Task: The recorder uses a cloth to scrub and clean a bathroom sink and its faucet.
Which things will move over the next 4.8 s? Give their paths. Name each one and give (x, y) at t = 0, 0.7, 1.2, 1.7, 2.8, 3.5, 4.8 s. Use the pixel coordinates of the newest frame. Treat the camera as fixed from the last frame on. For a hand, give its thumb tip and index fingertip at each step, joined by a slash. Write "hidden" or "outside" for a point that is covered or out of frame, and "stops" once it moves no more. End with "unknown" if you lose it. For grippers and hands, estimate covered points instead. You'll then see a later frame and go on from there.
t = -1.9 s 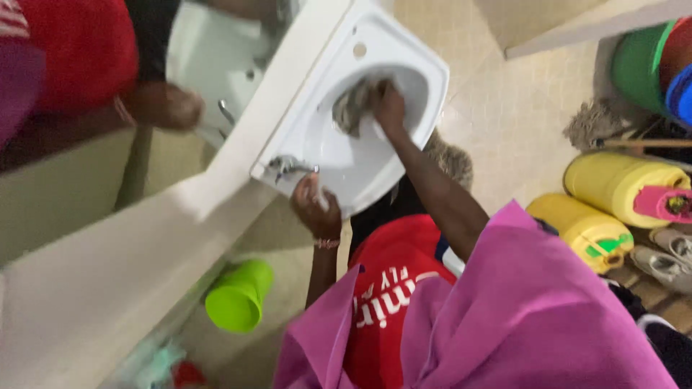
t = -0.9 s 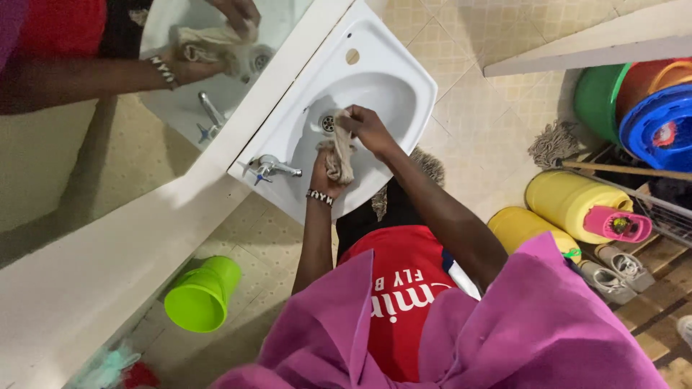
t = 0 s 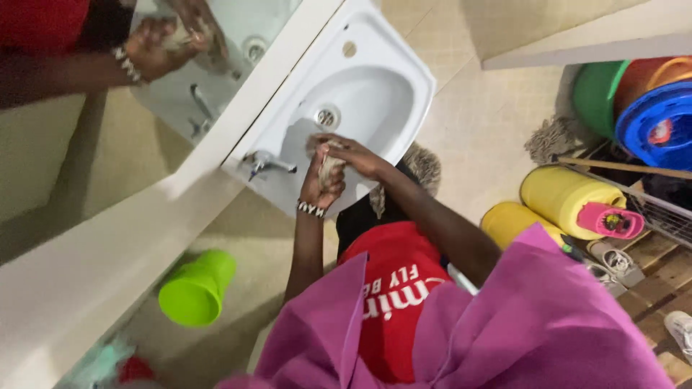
beige cleaning cloth: (329, 162) (318, 155) (322, 140) (320, 122) (311, 159) (335, 130) (338, 157)
left hand: (315, 153)/(331, 158) (320, 163)/(330, 162) (337, 139)/(331, 137) (343, 143)/(322, 127) (343, 163)/(342, 157) (335, 130)/(330, 139) (298, 159)/(302, 150)
right hand: (323, 145)/(321, 134) (298, 154)/(283, 149) (298, 113)/(294, 122) (320, 105)/(329, 109) (293, 158)/(277, 156) (344, 100)/(334, 105) (381, 139)/(382, 136)

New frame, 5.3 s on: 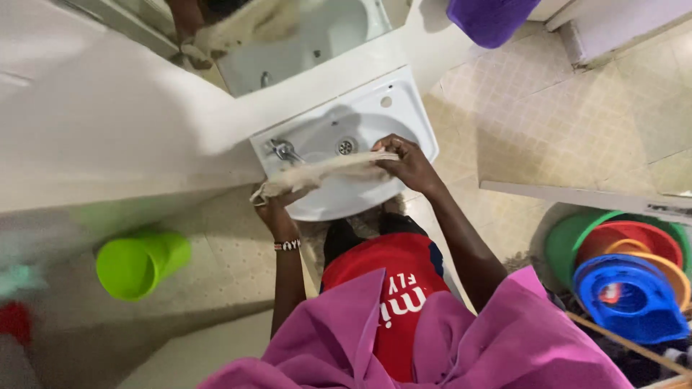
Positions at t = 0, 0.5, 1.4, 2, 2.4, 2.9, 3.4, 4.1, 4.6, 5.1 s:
beige cleaning cloth: (322, 171) (337, 178) (380, 124) (400, 107) (371, 105) (394, 116) (360, 87) (263, 104) (208, 111) (249, 92)
left hand: (291, 176)/(284, 167) (279, 184)/(292, 185) (387, 154)/(384, 135) (358, 138)/(367, 130) (382, 122)/(372, 117) (409, 131)/(404, 121) (352, 112)/(353, 108) (244, 112)/(244, 111) (203, 129)/(193, 120) (234, 103)/(224, 87)
right hand: (378, 161)/(375, 152) (390, 174)/(384, 168) (392, 131)/(400, 100) (366, 121)/(381, 88) (380, 126)/(373, 91) (407, 120)/(422, 95) (355, 96)/(365, 61) (261, 91)/(296, 63) (212, 124)/(207, 96) (246, 107)/(267, 88)

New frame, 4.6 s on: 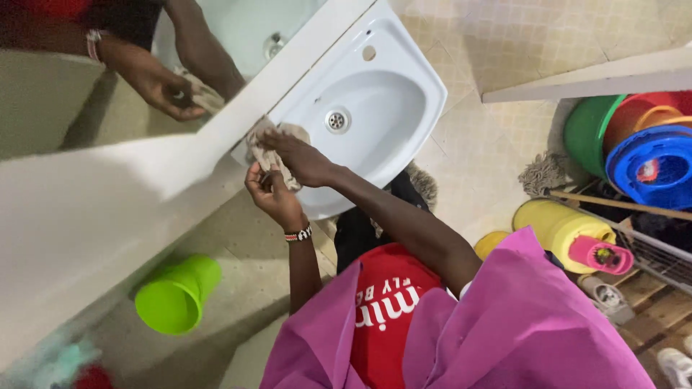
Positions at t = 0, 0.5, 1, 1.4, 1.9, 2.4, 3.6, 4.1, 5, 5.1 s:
beige cleaning cloth: (272, 149) (309, 112) (346, 60) (360, 73) (363, 180) (386, 111) (267, 172) (299, 186) (305, 148) (307, 138)
left hand: (276, 170)/(262, 165) (309, 133)/(290, 120) (325, 166)/(304, 151) (362, 174)/(348, 158) (352, 180)/(343, 170) (336, 196)/(330, 189) (264, 216)/(270, 206) (290, 203)/(282, 197) (290, 192)/(280, 208) (293, 192)/(282, 208)
right hand: (282, 160)/(264, 134) (315, 129)/(322, 98) (358, 75)/(355, 54) (386, 88)/(373, 66) (373, 195)/(375, 178) (392, 133)/(396, 104) (260, 194)/(264, 171) (308, 197)/(306, 181) (304, 151)/(312, 123) (295, 155)/(305, 144)

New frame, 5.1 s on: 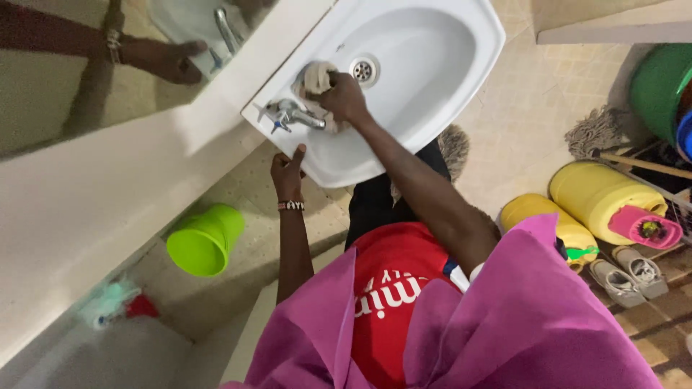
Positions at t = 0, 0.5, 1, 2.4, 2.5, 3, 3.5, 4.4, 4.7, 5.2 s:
beige cleaning cloth: (317, 84) (323, 91) (329, 92) (331, 139) (330, 139) (332, 132) (322, 141) (332, 95) (357, 73) (400, 10)
left hand: (301, 145)/(290, 162) (298, 140)/(291, 157) (299, 140)/(291, 154) (298, 139)/(289, 155) (299, 137)/(286, 153) (306, 135)/(286, 148) (301, 136)/(283, 148) (312, 137)/(293, 143) (325, 132)/(303, 140) (349, 125)/(314, 137)
right hand: (304, 104)/(315, 91) (310, 100)/(316, 100) (323, 105)/(328, 101) (338, 151)/(324, 137) (333, 153)/(318, 136) (326, 134)/(320, 115) (325, 144)/(321, 116) (324, 110)/(325, 83) (365, 66)/(371, 45) outside

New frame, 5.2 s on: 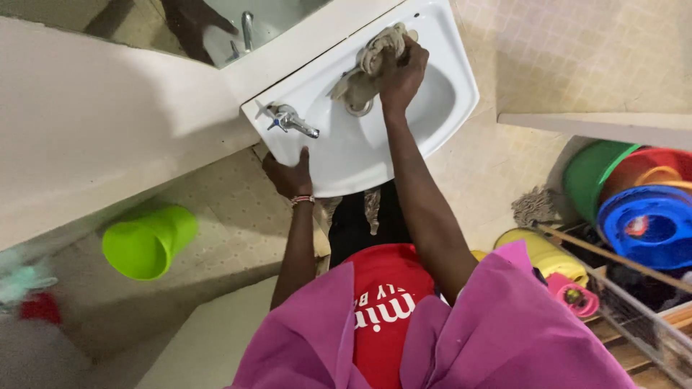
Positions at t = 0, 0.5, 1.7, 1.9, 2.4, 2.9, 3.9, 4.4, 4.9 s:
beige cleaning cloth: (373, 63) (432, 46) (411, 49) (409, 53) (401, 54) (372, 72) (329, 118) (343, 143) (383, 101)
left hand: (307, 149)/(270, 151) (311, 142)/(277, 149) (317, 144)/(285, 154) (318, 141)/(285, 151) (318, 142)/(285, 153) (317, 141)/(284, 151) (289, 146)/(283, 152) stops
right hand: (386, 53)/(399, 41) (443, 38)/(454, 18) (433, 29)/(437, 19) (426, 35)/(434, 18) (420, 37)/(431, 23) (377, 71)/(383, 58) (327, 128)/(325, 115) (330, 174)/(323, 158) (373, 132)/(371, 121)

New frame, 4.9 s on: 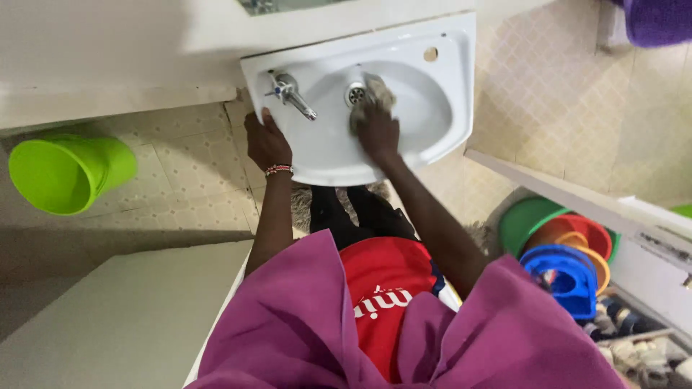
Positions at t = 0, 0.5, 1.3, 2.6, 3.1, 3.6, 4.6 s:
beige cleaning cloth: (374, 97) (356, 160) (340, 151) (435, 103) (430, 89) (429, 81) (444, 102)
left hand: (265, 108)/(257, 113) (270, 108)/(261, 113) (271, 111)/(261, 116) (260, 101)/(250, 103) (256, 97)/(247, 101) (255, 94)/(238, 89) (275, 105)/(261, 103)
right hand: (355, 124)/(357, 113) (349, 173)/(350, 166) (321, 175)/(321, 157) (450, 98)/(461, 94) (450, 92)/(453, 78) (442, 78)/(456, 65) (469, 105)/(470, 83)

